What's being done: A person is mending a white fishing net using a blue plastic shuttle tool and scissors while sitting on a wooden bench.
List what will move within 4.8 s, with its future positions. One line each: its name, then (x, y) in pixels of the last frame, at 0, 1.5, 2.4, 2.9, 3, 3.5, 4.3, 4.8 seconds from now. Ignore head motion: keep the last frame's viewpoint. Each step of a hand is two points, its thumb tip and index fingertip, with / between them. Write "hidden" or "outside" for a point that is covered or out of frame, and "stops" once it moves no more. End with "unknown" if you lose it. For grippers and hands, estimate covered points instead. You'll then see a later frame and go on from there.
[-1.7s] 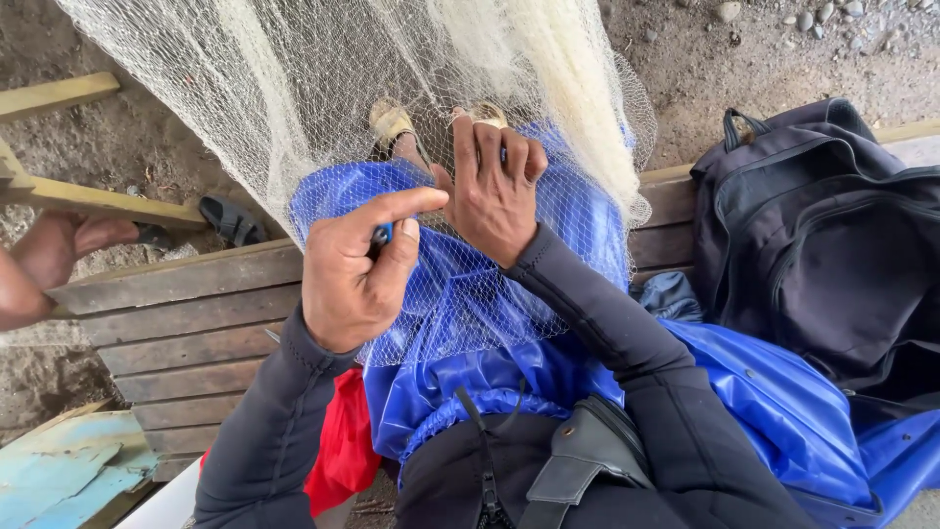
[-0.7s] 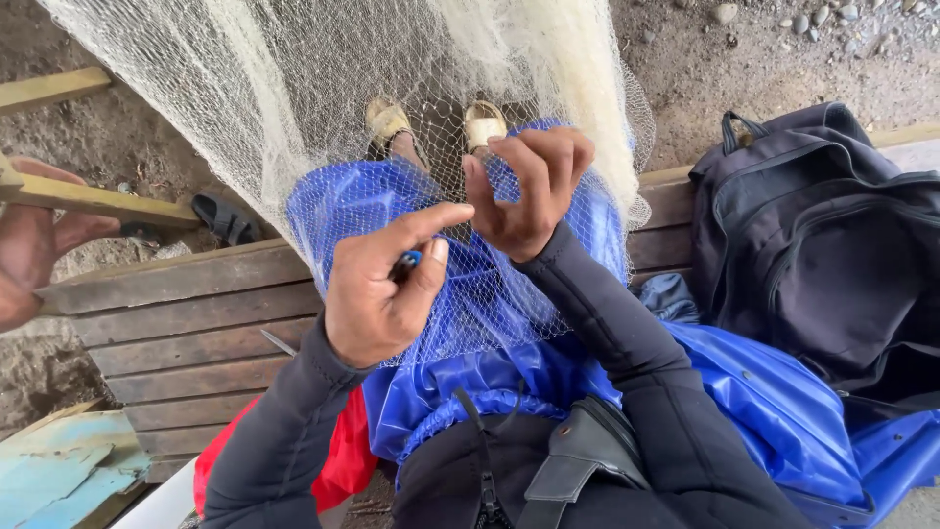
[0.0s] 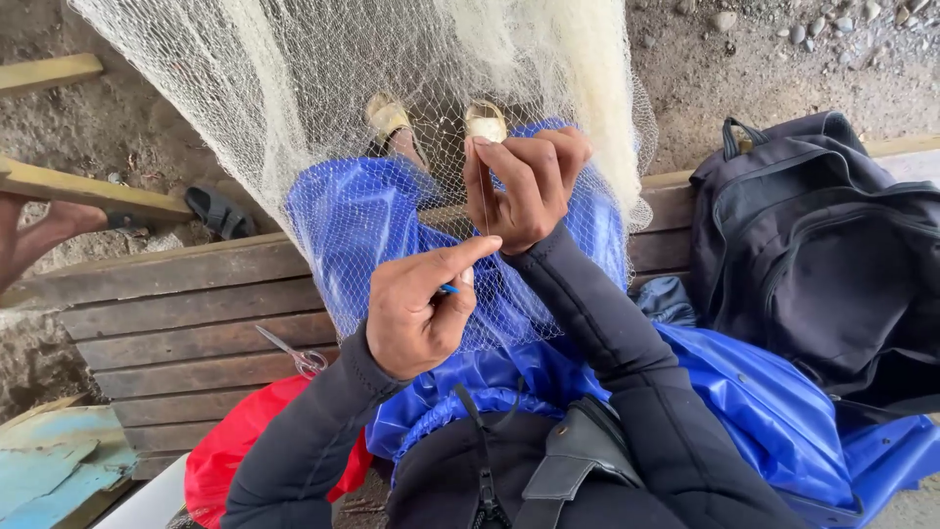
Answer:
blue plastic net shuttle: (445, 289) (459, 167) (453, 184) (481, 213) (482, 213) (398, 302) hidden hidden
left hand: (462, 266)/(499, 240) (447, 179)/(461, 164) (460, 186)/(446, 177) (528, 225)/(532, 182) (501, 218)/(529, 202) (439, 300)/(455, 255) (441, 266)/(479, 228) (468, 270)/(500, 238)
right hand: (477, 137)/(472, 142) (515, 163)/(507, 164) (527, 162)/(522, 168) (519, 208)/(513, 194) (505, 204)/(501, 198) (488, 164)/(485, 167) (475, 162)/(467, 163) (490, 157)/(483, 161)

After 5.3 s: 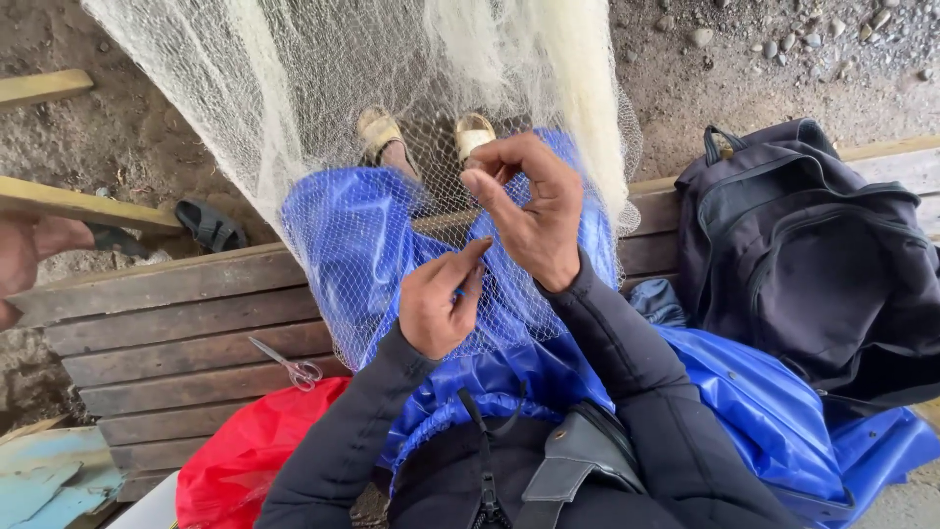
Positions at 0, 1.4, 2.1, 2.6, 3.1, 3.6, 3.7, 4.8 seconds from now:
white fishing net: (423, 128) (414, 118) (408, 124) (404, 110) (401, 120) (402, 128) (403, 126) (414, 127)
blue plastic net shuttle: hidden (440, 150) (477, 174) (438, 135) (451, 168) (463, 266) (359, 378) (409, 259)
left hand: (473, 269)/(492, 244) (436, 154)/(431, 147) (513, 218)/(490, 166) (436, 146)/(433, 129) (478, 198)/(469, 153) (491, 304)/(510, 299) (394, 366)/(402, 352) (411, 232)/(436, 204)
right hand: (467, 168)/(472, 160) (503, 124)/(494, 120) (503, 135)/(497, 134) (501, 136)/(491, 138) (497, 133)/(491, 134) (489, 136)/(481, 146) (495, 131)/(483, 138) (462, 144)/(472, 137)

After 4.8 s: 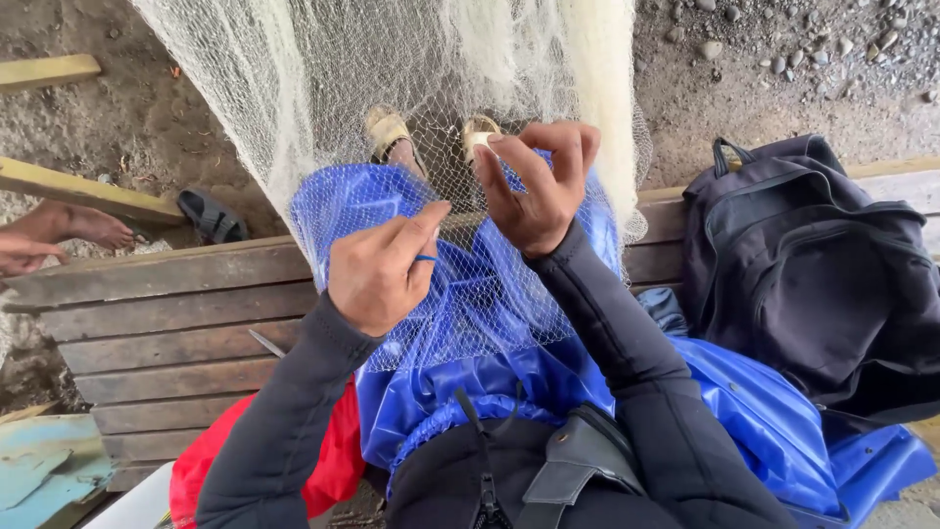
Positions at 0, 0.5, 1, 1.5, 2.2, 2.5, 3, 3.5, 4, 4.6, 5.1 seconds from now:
white fishing net: (433, 125) (429, 125) (439, 130) (462, 114) (435, 88) (427, 101) (453, 104) (485, 101) (478, 111) (442, 102) (412, 119)
blue plastic net shuttle: (421, 257) (434, 288) (424, 234) (392, 156) (326, 266) (291, 256) (390, 152) (450, 109) (432, 132) (392, 209) (371, 253)
left hand: (424, 230)/(450, 203) (436, 253)/(465, 236) (458, 214)/(468, 183) (416, 144)/(427, 126) (366, 253)/(388, 239) (325, 234)/(351, 224) (376, 158)/(411, 109) (440, 75)/(464, 101) (462, 108)/(458, 118) (402, 212)/(409, 177) (401, 242)/(401, 233)
right hand: (481, 144)/(491, 138) (495, 148)/(483, 154) (489, 142)/(511, 97) (527, 119)/(543, 89) (511, 122)/(474, 110) (470, 129)/(510, 89) (531, 111)/(544, 126) (536, 157)/(552, 170) (538, 155)/(549, 166) (534, 173)/(556, 183) (515, 168)/(533, 166)

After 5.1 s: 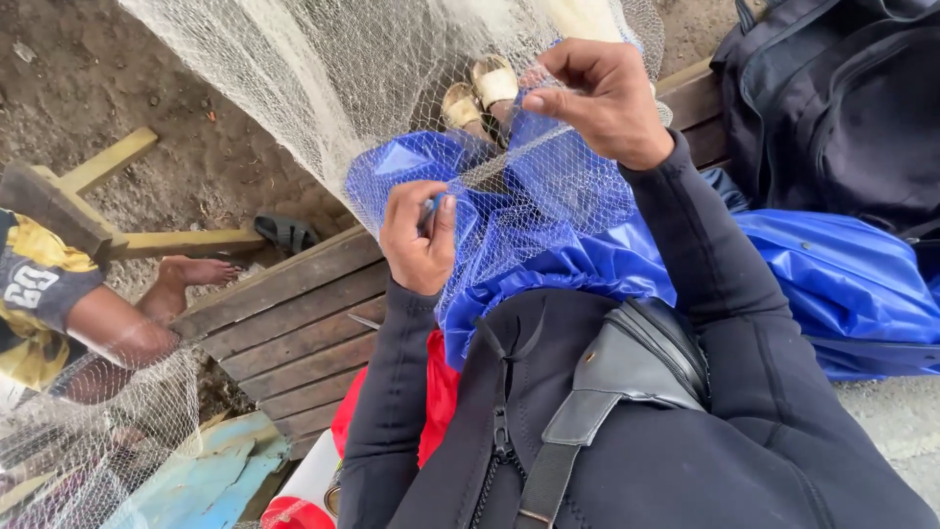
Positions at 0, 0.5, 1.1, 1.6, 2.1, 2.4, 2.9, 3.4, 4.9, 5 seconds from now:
white fishing net: (426, 91) (448, 82) (457, 72) (452, 84) (457, 90) (449, 102) stops
blue plastic net shuttle: (427, 215) (451, 180) (499, 162) (498, 176) (519, 218) (509, 257) (502, 209) (482, 159) (432, 204) (440, 208)
left hand: (448, 198)/(446, 191) (439, 164)/(444, 165) (478, 173)/(484, 170) (468, 197)/(479, 183) (513, 224)/(521, 215) (534, 246)/(543, 229) (514, 189)/(510, 170) (513, 142)/(509, 151) (449, 184)/(448, 193) (450, 185)/(449, 189)
right hand: (523, 103)/(540, 95) (549, 55)/(536, 66) (562, 32)/(566, 61) (546, 55)/(547, 76) (548, 63)/(542, 85) (544, 66)/(542, 90) (556, 62)/(550, 87) (548, 77)/(538, 87) (559, 32)/outside (557, 43)/(541, 3)

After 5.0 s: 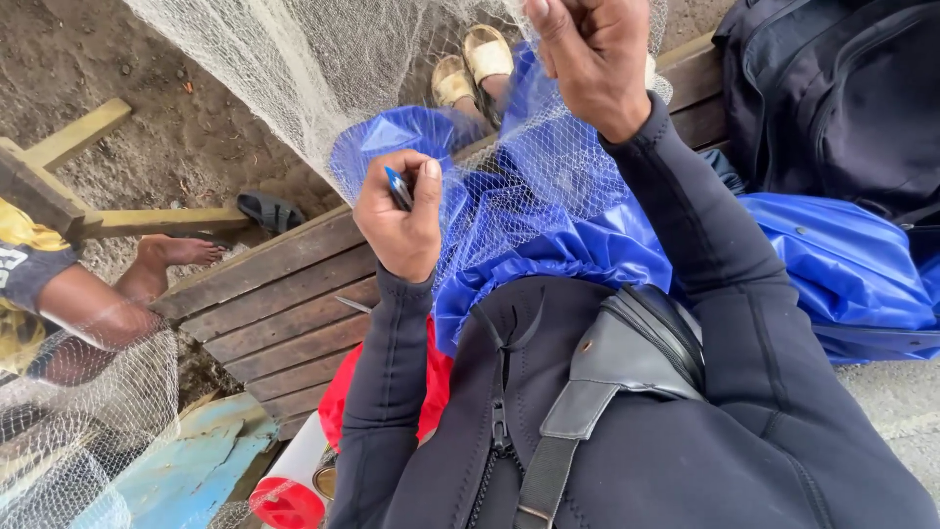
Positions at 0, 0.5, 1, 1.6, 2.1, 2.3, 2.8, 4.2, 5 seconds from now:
white fishing net: (426, 81) (430, 90) (423, 85) (425, 105) (426, 132) (428, 126) (429, 109) (420, 41) (425, 61)
blue plastic net shuttle: (399, 190) (383, 162) (341, 152) (259, 87) (333, 180) (419, 189) stops
metal scissors: (354, 304) (354, 304) (354, 304) (354, 304) (354, 304) (354, 304) (369, 308) (355, 235) (452, 157)
left hand: (428, 164)/(427, 168) (395, 164)/(397, 136) (345, 166)/(345, 136) (262, 116)/(210, 80) (348, 222)/(319, 202) (395, 240)/(370, 217) (372, 298)/(358, 308) (391, 276)/(393, 221) (481, 196)/(494, 164)
right hand: (542, 8)/outside (485, 129)/(478, 101) (419, 99)/(431, 22) (451, 206)/(458, 176) (437, 231)/(447, 218) (435, 229)/(436, 221) (434, 219)/(426, 199) (445, 169)/(437, 143) (434, 182)/(429, 134)

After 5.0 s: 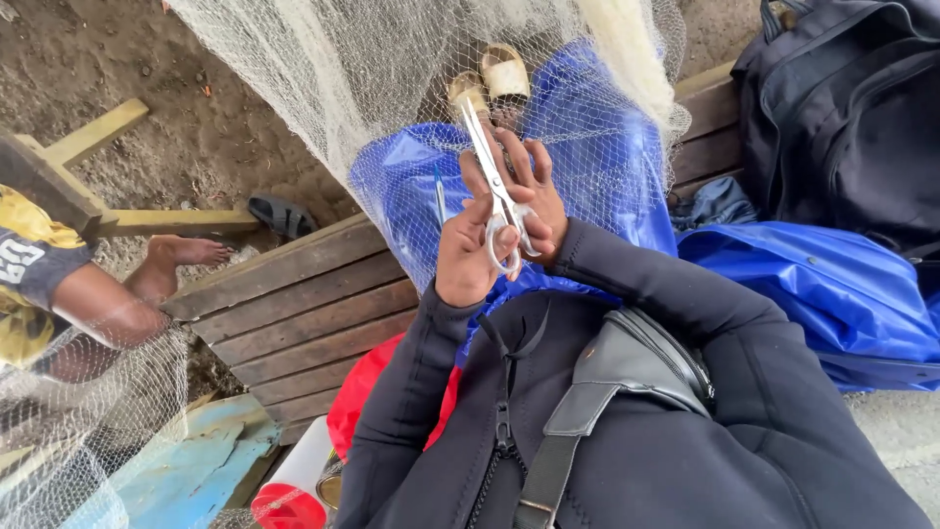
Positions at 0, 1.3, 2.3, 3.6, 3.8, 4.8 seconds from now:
white fishing net: (463, 91) (464, 97) (466, 99) (465, 105) (467, 110) (488, 125)
metal scissors: (498, 193) (499, 192) (499, 186) (492, 218) (497, 213) (494, 276)
left hand: (519, 227)/(531, 195) (513, 214)/(525, 187) (516, 214)/(526, 184) (516, 243)/(523, 195) (527, 234)/(524, 187) (410, 217)/(404, 184)
right hand: (464, 206)/(462, 160) (492, 200)/(463, 161) (488, 186)/(453, 143) (467, 215)/(467, 170) (471, 211)/(475, 164) (483, 223)/(480, 195)

